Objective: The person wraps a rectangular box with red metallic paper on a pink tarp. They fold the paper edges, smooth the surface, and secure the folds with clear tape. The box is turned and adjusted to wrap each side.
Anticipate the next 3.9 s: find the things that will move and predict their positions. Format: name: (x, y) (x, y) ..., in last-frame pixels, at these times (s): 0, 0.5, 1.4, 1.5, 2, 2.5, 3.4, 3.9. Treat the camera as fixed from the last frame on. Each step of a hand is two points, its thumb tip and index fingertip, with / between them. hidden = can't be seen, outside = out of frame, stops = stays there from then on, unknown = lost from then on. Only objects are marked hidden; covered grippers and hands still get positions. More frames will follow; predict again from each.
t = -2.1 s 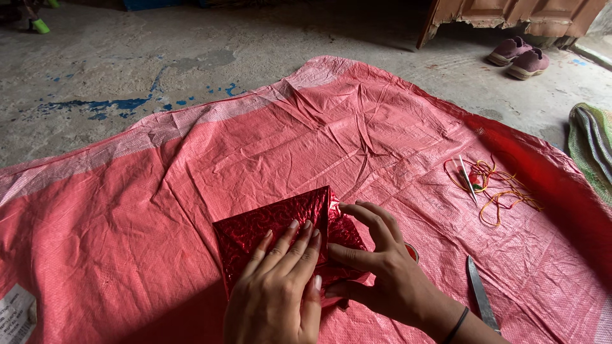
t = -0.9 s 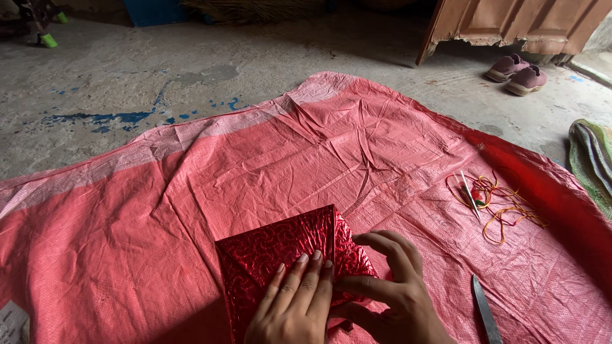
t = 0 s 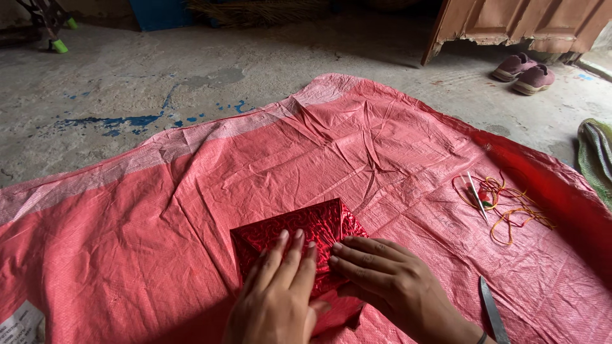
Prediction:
box wrapped in red metallic paper: (299, 266) (298, 255) (295, 253) (294, 255) (296, 261) (303, 263) (300, 265) (305, 258)
left hand: (318, 308)/(306, 250) (288, 230)/(293, 224) (299, 264)/(302, 248) (309, 271)/(307, 257) (307, 293)/(300, 206) (295, 293)/(298, 211) (321, 288)/(302, 213) (312, 287)/(310, 206)
right hand: (345, 293)/(331, 258) (321, 244)/(311, 219) (328, 260)/(317, 238) (332, 274)/(320, 248) (335, 281)/(325, 257) (339, 286)/(372, 209) (334, 297)/(345, 230) (335, 287)/(341, 242)

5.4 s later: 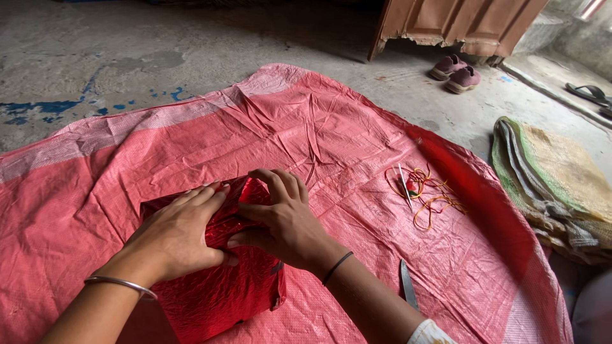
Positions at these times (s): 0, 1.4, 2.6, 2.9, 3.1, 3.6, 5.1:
box wrapped in red metallic paper: (215, 258) (210, 277) stops
left hand: (232, 263)/(226, 181) (249, 317)/(243, 244) (239, 314)/(239, 246) (239, 316)/(236, 246) (239, 319)/(241, 241) (247, 316)/(239, 257) (227, 292)/(225, 267)
right hand: (234, 245)/(236, 210) (249, 312)/(249, 281) (246, 290)/(245, 267) (246, 292)/(242, 273) (244, 296)/(244, 285) (252, 325)/(248, 302) (254, 282)/(244, 261)

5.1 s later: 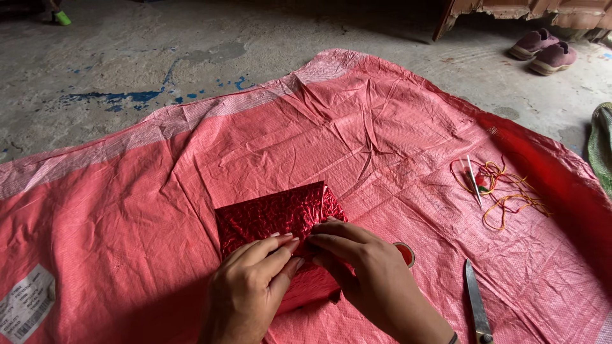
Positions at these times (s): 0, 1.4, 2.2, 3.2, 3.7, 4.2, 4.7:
box wrapped in red metallic paper: (282, 247) (281, 249) (281, 247) (282, 237) (288, 238) (287, 216) (293, 211)
left hand: (293, 265)/(292, 241) (289, 264)/(288, 248) (288, 264)/(289, 252) (236, 189)/(213, 179) (238, 209)/(225, 193) (313, 231)/(289, 173) (287, 215)/(274, 193)
right hand: (320, 258)/(310, 237) (323, 263)/(313, 239) (320, 261)/(317, 239) (361, 196)/(357, 188) (391, 197)/(387, 186) (348, 222)/(365, 188) (369, 215)/(366, 192)

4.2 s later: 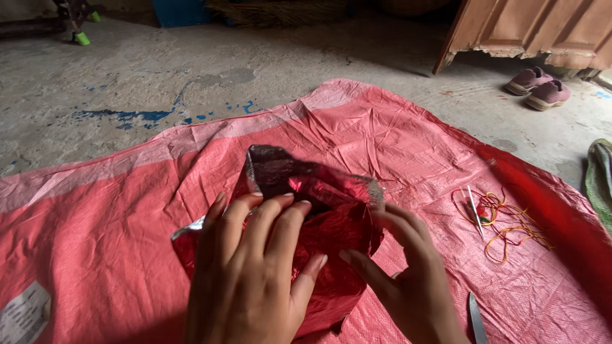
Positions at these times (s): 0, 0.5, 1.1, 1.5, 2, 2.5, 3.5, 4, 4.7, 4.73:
box wrapped in red metallic paper: (292, 248) (298, 245) (276, 248) (282, 250) (283, 250) (277, 249) (276, 245) (282, 240) (286, 240) (288, 240)
left hand: (317, 265)/(296, 208) (293, 249)/(282, 229) (356, 318)/(343, 268) (330, 287)/(338, 257) (359, 252)/(315, 217) (357, 201)/(336, 213) (358, 315)/(356, 279) (355, 303)/(343, 257) (340, 233)/(322, 246) (336, 230)/(321, 241)
right hand: (351, 255)/(367, 222) (372, 249)/(368, 225) (353, 269)/(365, 240) (354, 275)/(370, 228) (348, 275)/(352, 240) (349, 276)/(349, 244) (364, 263)/(361, 240) (358, 265)/(355, 237) stops

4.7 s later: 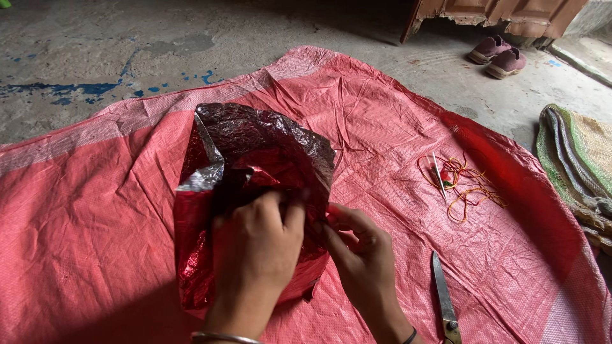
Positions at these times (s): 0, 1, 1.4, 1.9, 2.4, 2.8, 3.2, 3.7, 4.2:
box wrapped in red metallic paper: (251, 210) (252, 213) (251, 213) (244, 212) (243, 215) (234, 227) (231, 230) (226, 230) (222, 230)
left hand: (301, 197)/(287, 210) (302, 238)/(291, 199) (309, 271)/(300, 214) (289, 217)/(283, 209) (275, 189)/(265, 197) (254, 188)/(254, 183) (249, 190)/(252, 184) (246, 194)/(252, 183) (222, 187)/(229, 205)
right hand: (323, 229)/(323, 208) (320, 228)/(320, 207) (319, 229)/(321, 209) (316, 236)/(313, 211) (307, 237)/(300, 211) (304, 240)/(294, 221) (304, 241)/(293, 227) (283, 247)/(278, 227) (247, 308)/(256, 226)

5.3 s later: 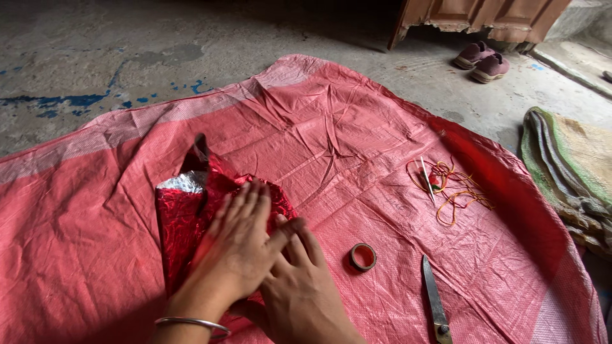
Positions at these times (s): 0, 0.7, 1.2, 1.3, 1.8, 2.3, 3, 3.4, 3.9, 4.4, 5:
box wrapped in red metallic paper: (222, 234) (224, 229) (225, 235) (225, 236) (227, 233) (229, 231) (229, 232) (235, 231) (232, 237) (237, 239) (232, 236)
left hand: (295, 220)/(257, 180) (266, 245)/(248, 202) (155, 264)/(115, 259) (153, 262)/(118, 256) (202, 277)/(190, 268) (227, 273)/(220, 257) (243, 258)/(241, 247) (247, 257)/(247, 242) (277, 279)/(260, 228) (275, 282)/(262, 236) (202, 232)/(168, 209)
right hand: (243, 310)/(250, 249) (254, 280)/(247, 239) (258, 283)/(245, 237) (258, 284)/(245, 236) (249, 310)/(246, 235) (250, 304)/(244, 237) (255, 298)/(268, 219) (260, 293)/(262, 237) (282, 283)/(269, 218) (285, 304)/(235, 253) (245, 303)/(259, 216)

